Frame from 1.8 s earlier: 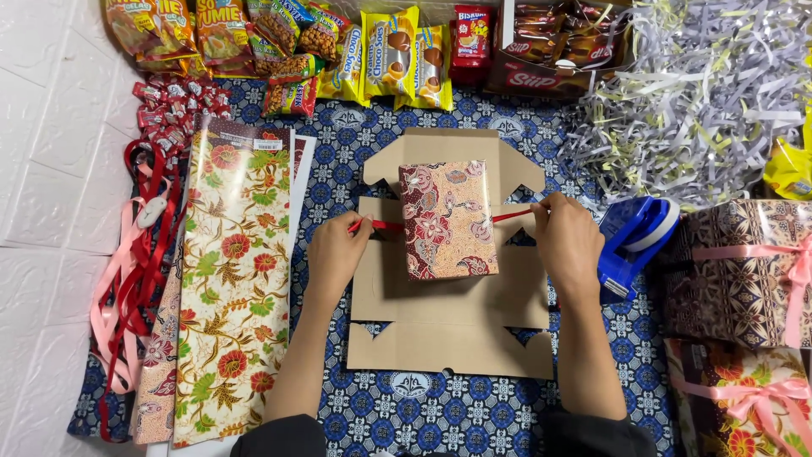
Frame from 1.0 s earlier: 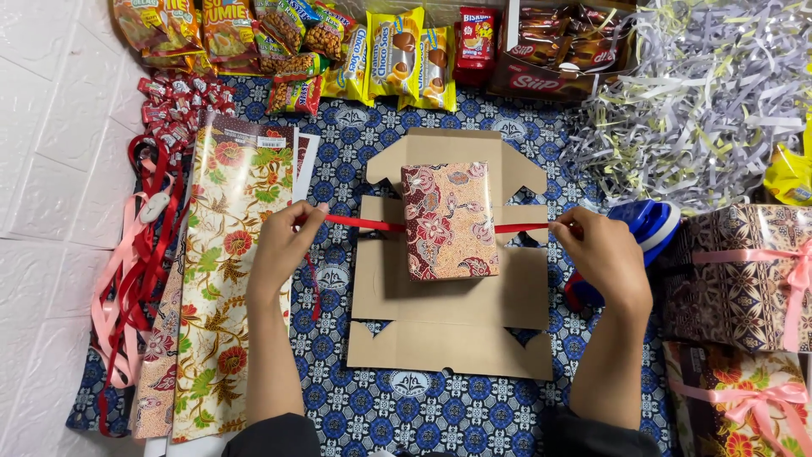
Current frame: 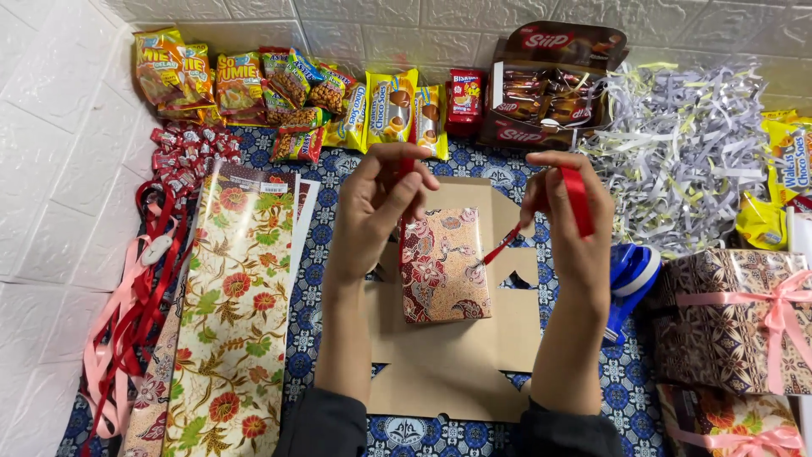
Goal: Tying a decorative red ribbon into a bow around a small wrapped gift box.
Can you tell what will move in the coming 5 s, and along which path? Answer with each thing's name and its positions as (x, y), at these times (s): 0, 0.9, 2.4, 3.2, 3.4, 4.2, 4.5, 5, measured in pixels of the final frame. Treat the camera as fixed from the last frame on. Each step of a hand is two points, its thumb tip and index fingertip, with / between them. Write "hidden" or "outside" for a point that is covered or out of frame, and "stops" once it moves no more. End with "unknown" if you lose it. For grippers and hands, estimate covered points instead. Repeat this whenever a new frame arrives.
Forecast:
red satin ribbon strip: (405, 216) (482, 203) (485, 186) (444, 249) (443, 252) (451, 245) (445, 246) (445, 249)
left hand: (419, 179)/(429, 153) (504, 215)/(503, 205) (469, 190)/(479, 192) (312, 222)/(317, 235) (322, 220)/(300, 213) (440, 245)/(436, 246) (440, 240)/(439, 240) (439, 252)/(434, 253)
right hand: (556, 171)/(528, 159) (507, 205)/(507, 188) (522, 180)/(507, 171) (586, 224)/(575, 236) (572, 218)/(576, 225) (468, 248)/(473, 243) (463, 249)/(469, 252) (462, 253)/(459, 258)

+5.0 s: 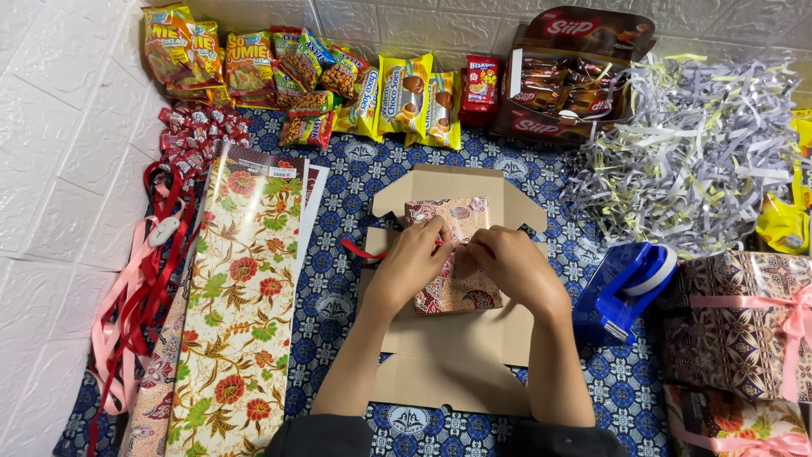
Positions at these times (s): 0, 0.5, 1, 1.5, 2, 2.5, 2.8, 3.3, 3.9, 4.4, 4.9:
small batik-wrapped gift box: (454, 255) (455, 254) (460, 255) (459, 274) stops
red satin ribbon strip: (455, 242) (458, 244) (457, 250) (458, 268) (459, 267) (462, 268) (463, 269) (467, 267) (452, 269) (457, 261) (467, 257)
left hand: (450, 245)/(445, 246) (451, 242)/(449, 252) (447, 248)/(434, 260) (451, 270)/(431, 278) (450, 266)/(435, 279) (450, 270)/(437, 278) (454, 270)/(440, 277) (449, 270)/(440, 274) (443, 267)/(436, 280) (434, 226)/(442, 251) (457, 256)/(467, 256)
right hand: (473, 247)/(469, 251) (474, 249)/(472, 254) (476, 247)/(482, 258) (476, 266)/(480, 282) (476, 266)/(478, 278) (479, 271)/(485, 280) (481, 271)/(485, 280) (498, 259)/(487, 276) (458, 280)/(455, 278) (488, 260)/(471, 267) (481, 265)/(468, 259)

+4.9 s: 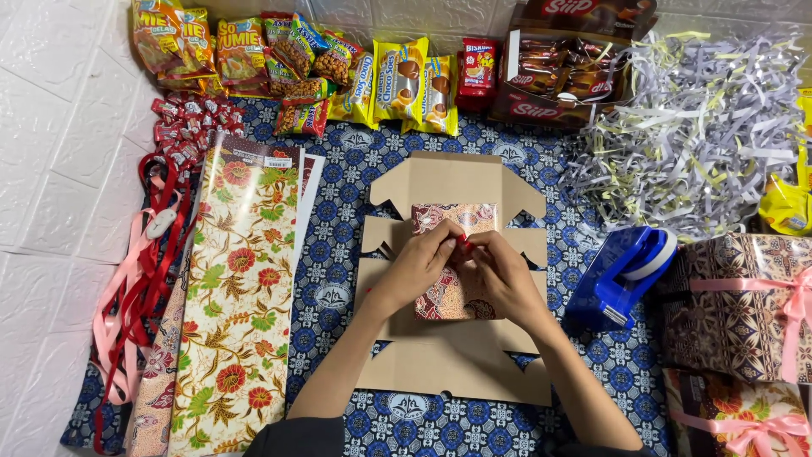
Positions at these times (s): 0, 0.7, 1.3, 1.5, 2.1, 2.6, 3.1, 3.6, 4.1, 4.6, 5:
left hand: (453, 243)/(463, 243) (448, 250)/(468, 241) (446, 253)/(469, 224) (448, 250)/(455, 235) (462, 243)/(459, 242) (462, 242)/(458, 243) (453, 239)/(452, 239) (451, 241)/(449, 241) (463, 250)/(460, 246) (455, 239)/(456, 236) (454, 239)/(451, 236)
right hand: (478, 251)/(464, 246) (478, 254)/(462, 249) (465, 258)/(469, 226) (464, 255)/(465, 229) (467, 255)/(467, 247) (471, 251)/(470, 248) (462, 258)/(461, 249) (464, 257)/(458, 254) (469, 250)/(467, 237) (461, 248)/(461, 239) (475, 237)/(467, 232)

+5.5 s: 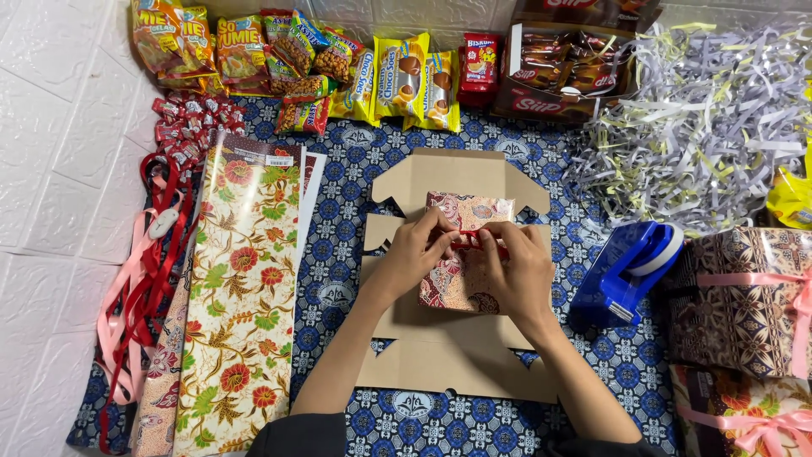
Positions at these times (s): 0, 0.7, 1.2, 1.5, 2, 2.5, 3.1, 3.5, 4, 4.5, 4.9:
left hand: (456, 235)/(453, 232) (430, 229)/(427, 227) (425, 233)/(421, 230) (435, 245)/(431, 236) (436, 239)/(441, 235) (438, 233)/(438, 227) (445, 257)/(454, 245) (451, 254)/(462, 242) (454, 259)/(455, 246) (391, 222)/(391, 220) (452, 255)/(453, 236)
right hand: (484, 232)/(483, 234) (501, 233)/(501, 241) (502, 234)/(503, 237) (491, 247)/(491, 229) (470, 259)/(454, 238) (503, 238)/(489, 230) (482, 257)/(482, 247) (478, 258)/(474, 240) (486, 257)/(493, 247) (560, 224)/(560, 222) (496, 244)/(483, 222)

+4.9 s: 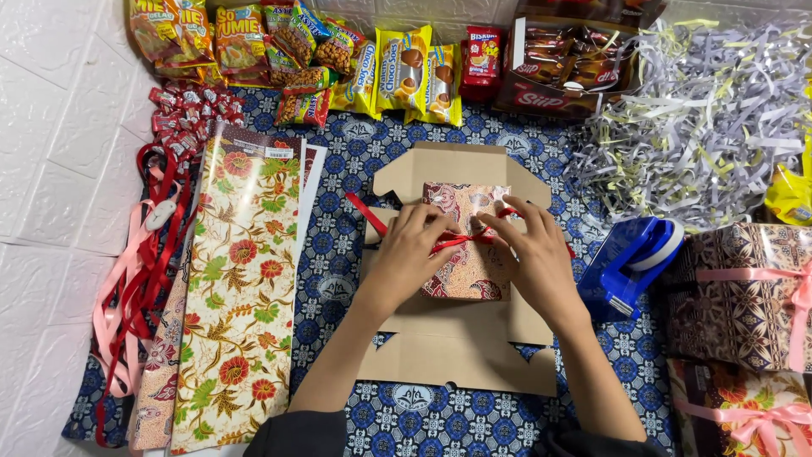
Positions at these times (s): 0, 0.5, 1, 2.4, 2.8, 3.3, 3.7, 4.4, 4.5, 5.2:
left hand: (453, 250)/(454, 232) (447, 232)/(444, 231) (453, 237)/(447, 226) (456, 237)/(445, 239) (457, 239)/(447, 239) (459, 240)/(449, 240) (466, 243)/(453, 248) (462, 242)/(451, 242) (460, 241)/(450, 243) (451, 233)/(442, 253)
right hand: (498, 240)/(485, 217) (487, 238)/(488, 233) (477, 240)/(488, 232) (474, 243)/(483, 243) (483, 244)/(486, 245) (483, 243)/(487, 251) (506, 245)/(494, 255) (490, 235)/(476, 243) (488, 232)/(478, 243) (472, 243)/(465, 245)

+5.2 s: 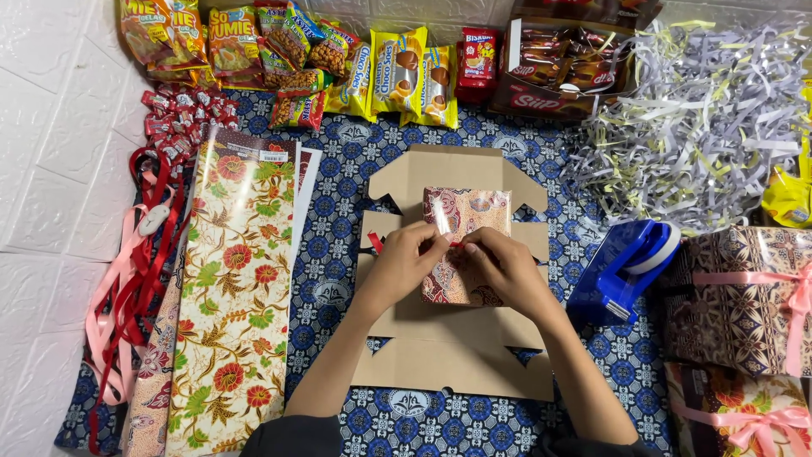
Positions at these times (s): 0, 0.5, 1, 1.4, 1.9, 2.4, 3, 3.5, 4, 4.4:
red satin ribbon strip: (457, 245) (467, 236) (464, 235) (465, 240) (467, 239) (469, 235) (463, 239) (472, 241) stops
left hand: (447, 238)/(438, 257) (441, 220)/(452, 233) (451, 243)/(470, 231) (453, 247)/(479, 217) (462, 241)/(462, 230) (463, 232)/(459, 233) (460, 231)/(457, 232) (466, 236)/(462, 236) (468, 245)/(466, 240) (464, 236)/(465, 232)
right hand: (468, 248)/(461, 249) (494, 233)/(473, 235) (479, 247)/(464, 239) (471, 250)/(474, 213) (470, 245)/(467, 233) (478, 241)/(471, 234) (469, 248)/(463, 243) (467, 244)/(470, 232) (475, 243)/(470, 218) (469, 241)/(468, 233)

